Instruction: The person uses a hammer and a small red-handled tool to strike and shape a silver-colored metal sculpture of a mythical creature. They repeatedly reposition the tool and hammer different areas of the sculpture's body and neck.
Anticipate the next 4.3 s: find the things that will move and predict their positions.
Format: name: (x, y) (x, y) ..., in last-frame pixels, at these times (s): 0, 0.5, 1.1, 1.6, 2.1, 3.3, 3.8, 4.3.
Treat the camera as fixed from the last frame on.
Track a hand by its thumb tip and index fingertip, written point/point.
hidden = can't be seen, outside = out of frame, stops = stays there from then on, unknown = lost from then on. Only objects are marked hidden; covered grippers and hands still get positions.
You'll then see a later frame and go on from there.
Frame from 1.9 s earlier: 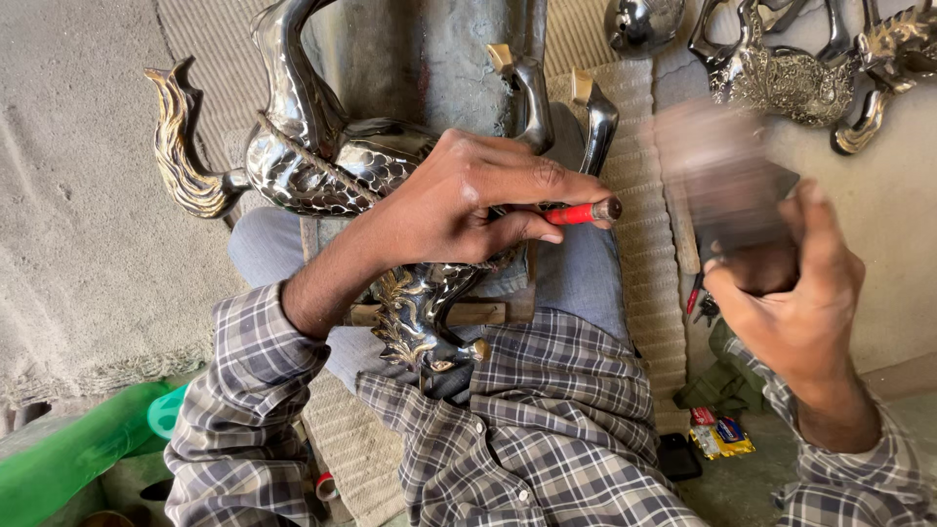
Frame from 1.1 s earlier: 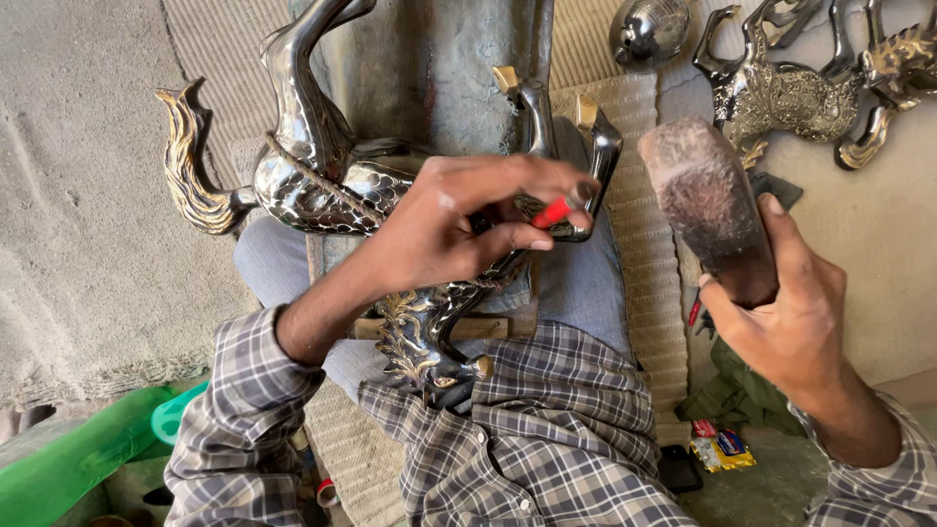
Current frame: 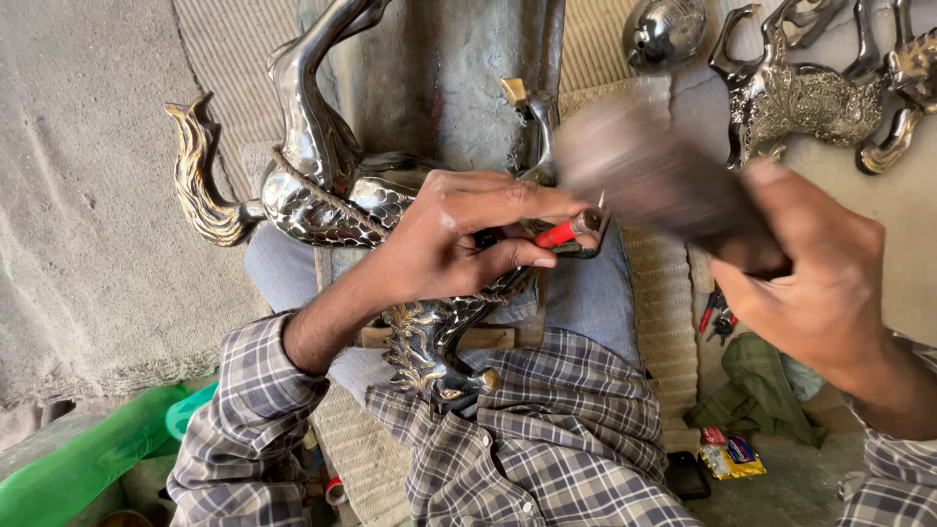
dark wooden block mallet: (674, 186) (818, 130) (677, 199) (739, 168) (694, 144) (672, 162) (763, 122) (663, 173)
small red-handled chisel: (558, 234) (562, 234) (560, 236) (546, 225) (545, 221) (552, 221) (550, 211) (534, 191)
left hand: (552, 259)/(593, 201) (546, 266)/(582, 207) (548, 262)/(583, 209) (540, 249)/(570, 192) (540, 250)/(568, 184) (543, 243)/(581, 191) (538, 245)/(562, 184) (530, 227)/(553, 155)
right hand: (713, 242)/(765, 173) (715, 235)/(796, 118) (746, 242)/(767, 165) (767, 224)/(828, 164) (717, 226)/(749, 149) (729, 225)/(750, 132) (729, 227)/(778, 158) (708, 219)/(732, 151)

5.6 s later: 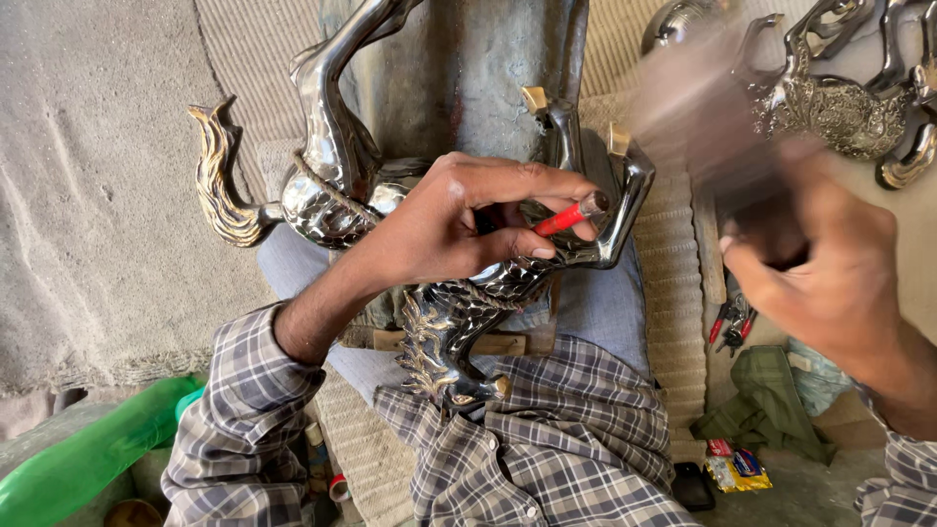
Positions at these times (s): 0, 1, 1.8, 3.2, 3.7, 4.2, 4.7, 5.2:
dark wooden block mallet: (725, 151) (711, 151) (727, 148) (830, 125) (677, 174) (743, 136) (669, 183) (830, 254)
small red-handled chisel: (562, 220) (562, 219) (563, 216) (564, 219) (564, 221) (566, 216) (563, 218) (557, 196)
left hand: (553, 257)/(597, 187) (553, 255)/(596, 188) (548, 240)/(594, 185) (554, 250)/(598, 186) (556, 255)/(598, 195) (557, 251)/(597, 192) (555, 249)/(597, 195) (558, 229)/(567, 164)
right hand: (734, 235)/(787, 135) (727, 233)/(762, 138) (735, 227)/(788, 133) (723, 225)/(816, 122) (724, 243)/(740, 164) (720, 241)/(752, 151) (745, 224)/(739, 140) (669, 277)/(791, 224)

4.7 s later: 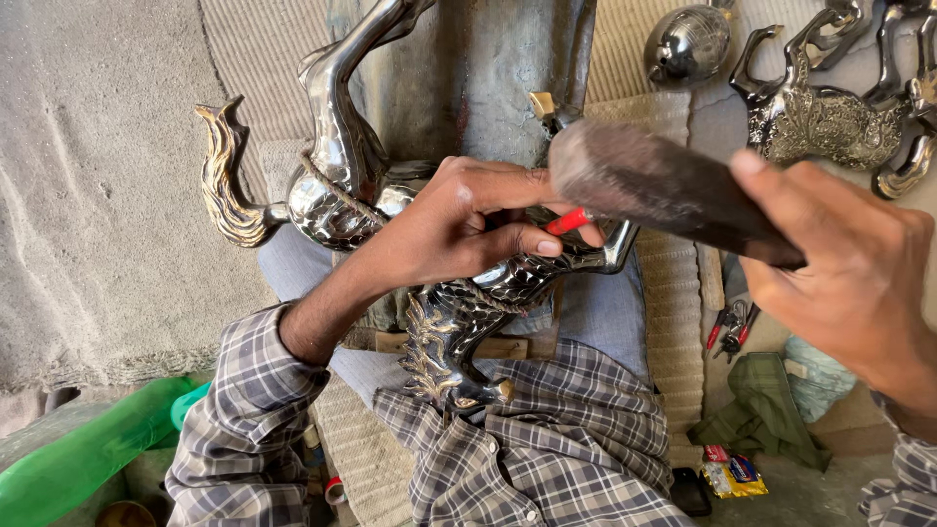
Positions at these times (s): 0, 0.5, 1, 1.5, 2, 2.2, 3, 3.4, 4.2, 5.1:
dark wooden block mallet: (671, 190) (828, 263) (846, 208) outside (681, 156) (741, 147) (668, 199) (683, 150) (705, 109) (610, 164)
small red-handled chisel: (567, 222) (562, 201) (568, 232) (557, 231) (565, 224) (566, 223) (558, 227) (541, 218) (545, 214) (529, 214)
left hand: (558, 254)/(602, 201) (562, 234)/(573, 169) (565, 250)/(582, 208) (555, 250)/(570, 210) (552, 250)/(570, 203) (559, 250)/(575, 206) (557, 248)/(577, 211) (542, 238)/(560, 188) (546, 235)/(563, 180) (533, 237)/(552, 184)
right hand: (745, 232)/(741, 149) (669, 283)/(790, 232) (714, 296)/(779, 258) (766, 258)/(852, 183) (763, 248)/(733, 166) (757, 245)/(747, 153) (758, 246)/(758, 156) (772, 202)/(834, 94) (740, 209)/(716, 114) (733, 211)/(730, 137)

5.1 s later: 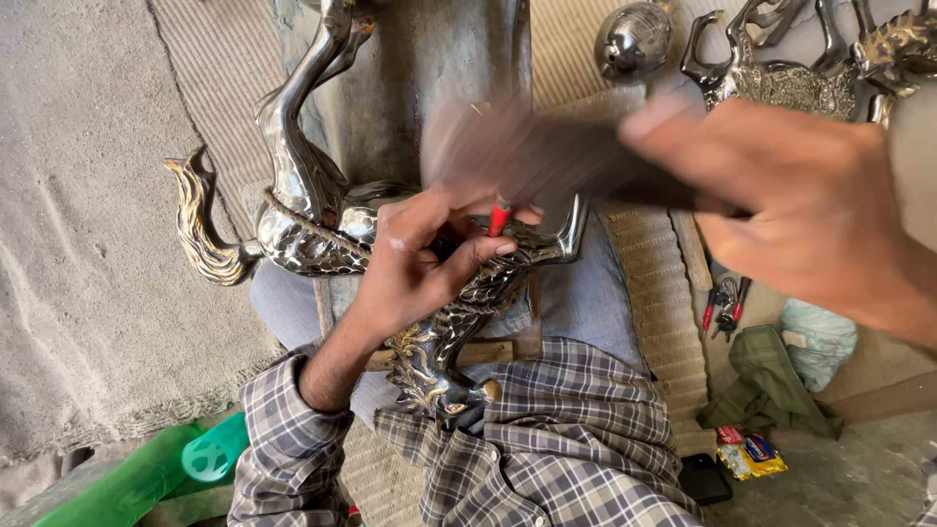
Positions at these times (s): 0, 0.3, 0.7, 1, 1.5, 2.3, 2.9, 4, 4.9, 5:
dark wooden block mallet: (571, 161) (603, 124) (618, 114) (595, 168) (620, 122) (606, 149) (819, 236) (782, 234) (911, 298) (910, 225)
small red-handled chisel: (499, 220) (503, 218) (504, 220) (503, 222) (492, 211) (474, 192) (576, 223) (584, 241) stops
left hand: (508, 241)/(516, 188) (511, 243)/(516, 180) (511, 242)/(516, 186) (513, 245)/(524, 202) (492, 234)/(503, 181) (488, 218)/(481, 169) (560, 231)/(611, 198) (558, 249)/(602, 219) stops
right hand: (698, 191)/(673, 120) (683, 202)/(661, 84) (692, 197)/(672, 82) (695, 186)/(671, 90) (730, 163)/(695, 75) (685, 199)/(681, 115) (692, 298)/(755, 260) (784, 273)/(849, 255) (825, 289)/(857, 292) (812, 272)/(841, 249)

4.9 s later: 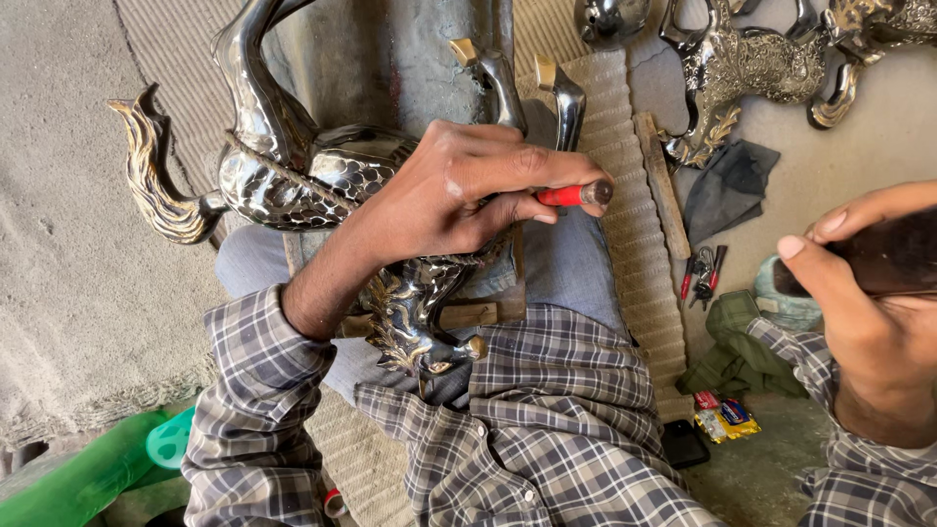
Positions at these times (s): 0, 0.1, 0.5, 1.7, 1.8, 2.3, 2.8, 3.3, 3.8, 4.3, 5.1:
dark wooden block mallet: (878, 256) (878, 184) (798, 168) (678, 211) (710, 199) (738, 199) (663, 162) (676, 74) (585, 107) (570, 151) (603, 136)
small red-handled chisel: (565, 196) (563, 199) (564, 200) (552, 208) (558, 210) (514, 145) (510, 171) (491, 202) (495, 208) (497, 212) (498, 218)
left hand: (543, 216)/(582, 173) (541, 209)/(582, 173) (533, 213)/(576, 175) (528, 217)/(558, 193) (521, 216)/(571, 183) (520, 173)/(538, 108) (507, 198)/(527, 131) (500, 227)/(499, 162) (502, 237)/(499, 176) (508, 238)/(506, 183) (512, 240)/(505, 199)
right hand: (798, 252)/(828, 253) (786, 236)/(814, 210) (765, 229)/(863, 169) (777, 239)/(795, 175) (787, 243)/(794, 196) (753, 233)/(825, 169) (719, 207)/(730, 130) (709, 168)/(777, 18) (718, 172)/(627, 91) (703, 167)/(619, 90) (739, 161)/(665, 76)

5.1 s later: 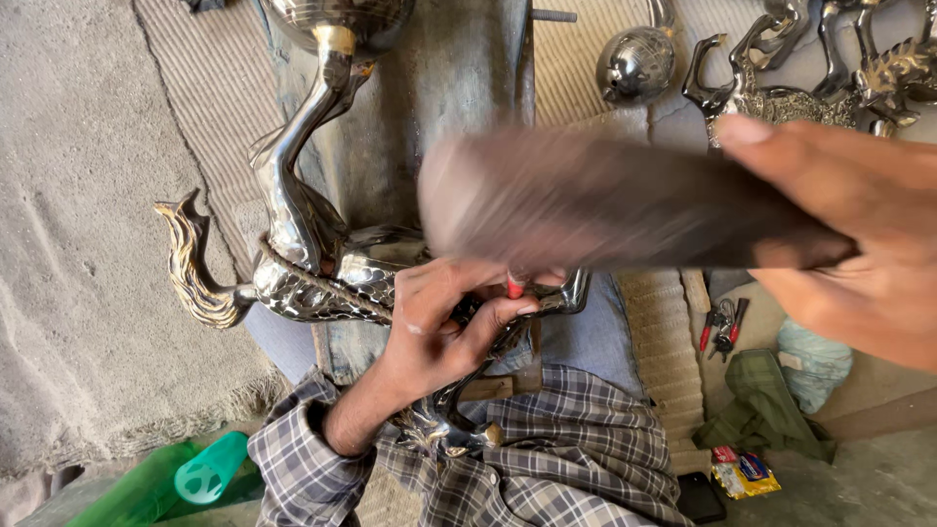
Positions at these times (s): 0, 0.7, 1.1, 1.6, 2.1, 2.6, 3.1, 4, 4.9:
dark wooden block mallet: (622, 205) (628, 176) (616, 214) (635, 196) (637, 174) (628, 176) (650, 103) (624, 139) (651, 102)
small red-handled chisel: (515, 287) (519, 286) (518, 288) (521, 288) (487, 263) (497, 248) (501, 258) (507, 249) (508, 254)
left hand: (528, 307)/(523, 271) (526, 311)/(528, 278) (528, 314)/(526, 280) (534, 310)/(538, 276) (506, 286)/(495, 243) (510, 277)/(501, 210) (515, 281)/(499, 226) (515, 276)/(512, 209) (518, 282)/(514, 216)
right hand: (761, 234)/(686, 161) (737, 237)/(682, 139) (762, 246)/(695, 158) (757, 246)/(698, 160) (716, 235)/(715, 133) (699, 230)/(706, 117) (730, 210)/(680, 102) (723, 208)/(657, 103) (731, 212)/(702, 80)

